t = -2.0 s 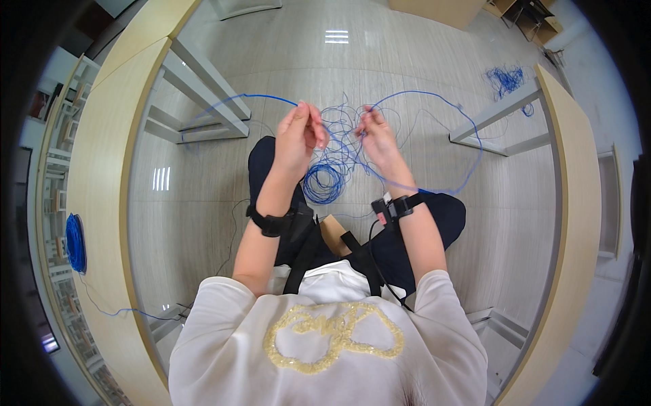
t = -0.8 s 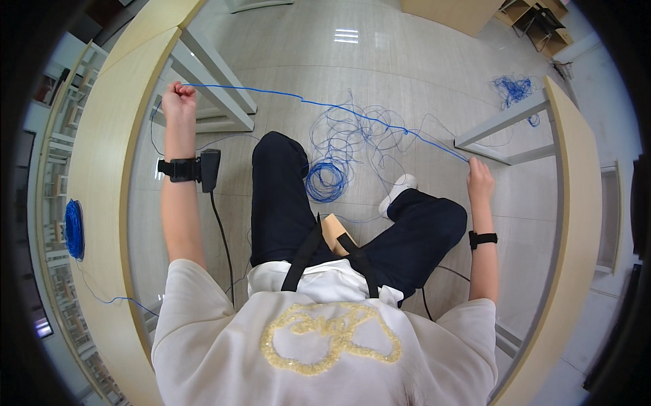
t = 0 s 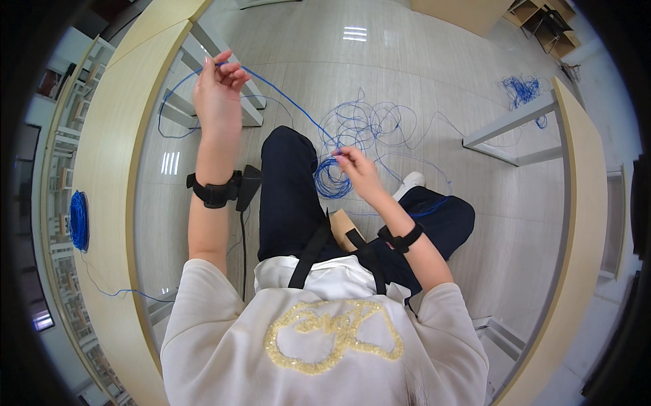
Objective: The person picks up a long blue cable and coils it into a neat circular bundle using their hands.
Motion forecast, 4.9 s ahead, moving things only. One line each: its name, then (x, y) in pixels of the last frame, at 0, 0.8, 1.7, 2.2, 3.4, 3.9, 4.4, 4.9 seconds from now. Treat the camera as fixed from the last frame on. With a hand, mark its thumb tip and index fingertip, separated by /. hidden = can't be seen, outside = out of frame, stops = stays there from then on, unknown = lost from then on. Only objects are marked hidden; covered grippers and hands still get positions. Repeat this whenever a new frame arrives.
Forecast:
long loose blue cable: (295, 105) (364, 166) (390, 151) (392, 163) (381, 171) (373, 169) (374, 191) (383, 178)
left hand: (206, 58)/(230, 53) (362, 166)/(359, 179) (384, 154)/(386, 153) (383, 169)/(386, 164) (363, 171)/(370, 169) (360, 171)/(363, 173) (359, 195)/(362, 194) (364, 178)/(372, 176)
right hand: (335, 161)/(332, 154) (375, 170)/(372, 164) (393, 153)/(395, 156) (392, 167)/(396, 171) (384, 175)/(389, 185) (383, 179)/(379, 173) (375, 198)/(379, 195) (395, 173)/(388, 189)

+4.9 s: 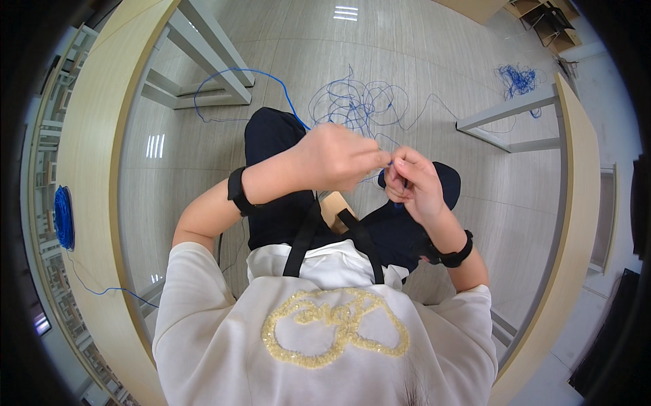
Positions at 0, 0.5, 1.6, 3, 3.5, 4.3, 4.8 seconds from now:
long loose blue cable: (391, 162) (364, 164) (365, 158) (389, 157) (383, 158) (389, 143) (385, 170)
left hand: (370, 162)/(380, 160) (339, 170)/(343, 167) (363, 166)/(366, 181) (388, 159)/(385, 166) (363, 155)/(370, 150) (386, 142)/(382, 155) (367, 168)/(362, 166)
right hand: (404, 158)/(396, 174) (427, 123)/(387, 135) (379, 163)/(373, 154) (397, 155)/(394, 147) (385, 168)/(383, 173) (389, 144)/(390, 147) (390, 173)/(395, 189)

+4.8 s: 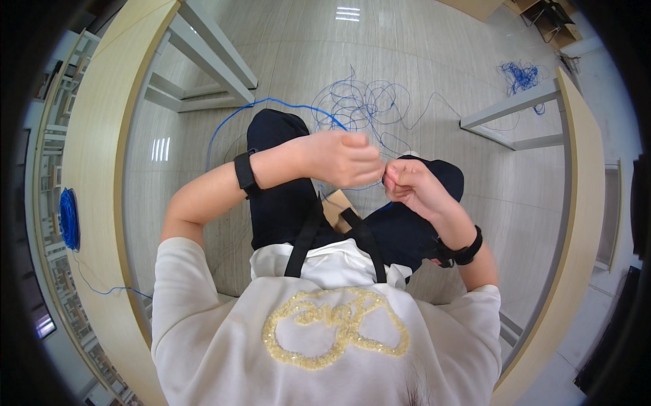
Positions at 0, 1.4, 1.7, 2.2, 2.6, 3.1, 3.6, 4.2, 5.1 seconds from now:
long loose blue cable: (384, 167) (377, 162) (351, 80) (355, 48) (267, 56) (338, 133) (361, 136) (367, 136) (358, 135)
left hand: (367, 166)/(362, 164) (365, 168)/(364, 165) (311, 91)/(318, 96) (261, 49)/(287, 51) (152, 71)/(174, 62) (325, 132)/(327, 118) (355, 136)/(359, 145) (351, 136)/(358, 126) (333, 143)/(346, 131)
right hand: (389, 170)/(395, 186) (394, 145)/(380, 146) (373, 135)/(370, 123) (349, 137)/(344, 131) (335, 144)/(330, 132) (349, 143)/(344, 131) (365, 143)/(368, 138) (369, 146)/(366, 147) (361, 142)/(369, 137)

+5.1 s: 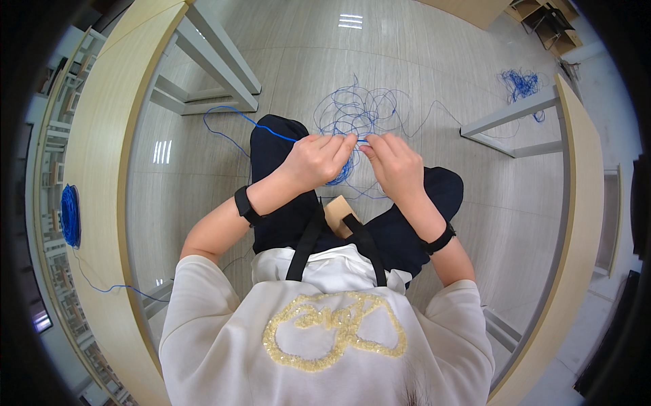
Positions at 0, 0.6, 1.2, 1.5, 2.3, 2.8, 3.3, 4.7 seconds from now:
long loose blue cable: (361, 141) (357, 186) (357, 135) (351, 122) (360, 74) (402, 28) (355, 111) (355, 111)
left hand: (336, 148)/(349, 136) (333, 179)/(349, 172) (334, 148)/(317, 146) (315, 124)/(298, 129) (274, 74)/(274, 82) (339, 107)/(336, 82) (170, 182)/(155, 169) (88, 223)/(83, 224)
right hand: (364, 148)/(372, 143) (365, 191)/(368, 189) (384, 147)/(381, 142) (394, 138)/(391, 134) (433, 137)/(434, 139) (442, 65)/(430, 54) (375, 134)/(370, 119) (354, 160)/(350, 147)

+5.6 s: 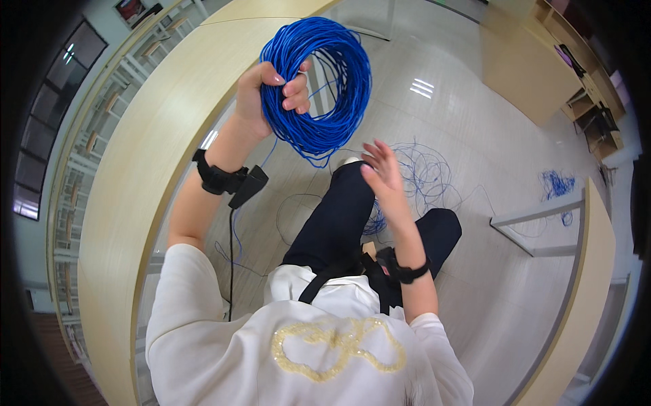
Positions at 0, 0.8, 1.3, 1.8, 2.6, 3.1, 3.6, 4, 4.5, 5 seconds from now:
large coil of blue cable: (315, 88) (304, 152) (318, 163) (327, 180) (308, 158) (298, 86) (302, 105) (332, 154) (300, 151) (280, 121)
long loose blue cable: (419, 178) (419, 178) (362, 140) (367, 135) (388, 144) (350, 149) (338, 185) (357, 195) (381, 145) (410, 90)
left hand: (275, 78)/(308, 69) (263, 177)/(289, 160) (288, 182)/(310, 172) (299, 199)/(317, 190) (269, 194)/(295, 173) (297, 94)/(303, 81) (325, 134)/(313, 128) (330, 195)/(326, 171) (282, 182)/(289, 171) (272, 152)/(267, 146)
right hand: (364, 168)/(376, 140) (366, 137)/(355, 132) (347, 133)/(344, 118) (357, 124)/(356, 124) (369, 134)/(360, 133) (341, 150)/(332, 150) (327, 179)/(322, 187) (346, 182)/(360, 183) (368, 148)/(378, 154) (433, 62)/(428, 57)

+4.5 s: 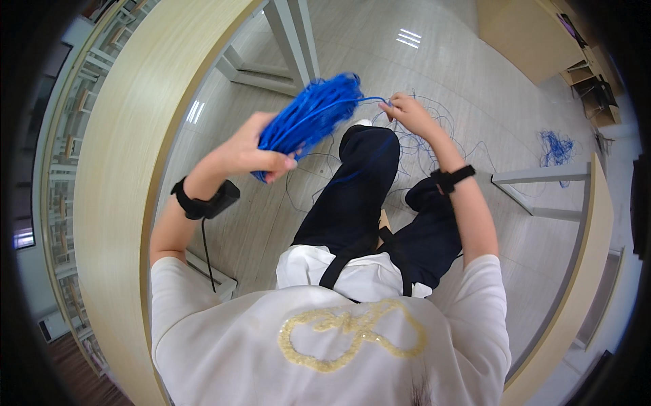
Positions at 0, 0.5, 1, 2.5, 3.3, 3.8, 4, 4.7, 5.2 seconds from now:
large coil of blue cable: (308, 122) (275, 85) (387, 27) (414, 131) (416, 152) (407, 118) (380, 106) (360, 109) (371, 114)
long loose blue cable: (381, 99) (412, 40) hidden (440, 126) (486, 100) (422, 159) (402, 169) (400, 189) (409, 184)
left hand: (291, 166)/(295, 149) (269, 125)/(261, 118) (379, 71)/(370, 60) (360, 192)/(394, 153) (363, 215)/(388, 184) (369, 173)/(390, 136) (360, 150)/(372, 116) (386, 119)/(379, 111) (402, 122)/(395, 119)
right hand: (378, 107)/(388, 114) (449, 14)/(443, 8) unknown

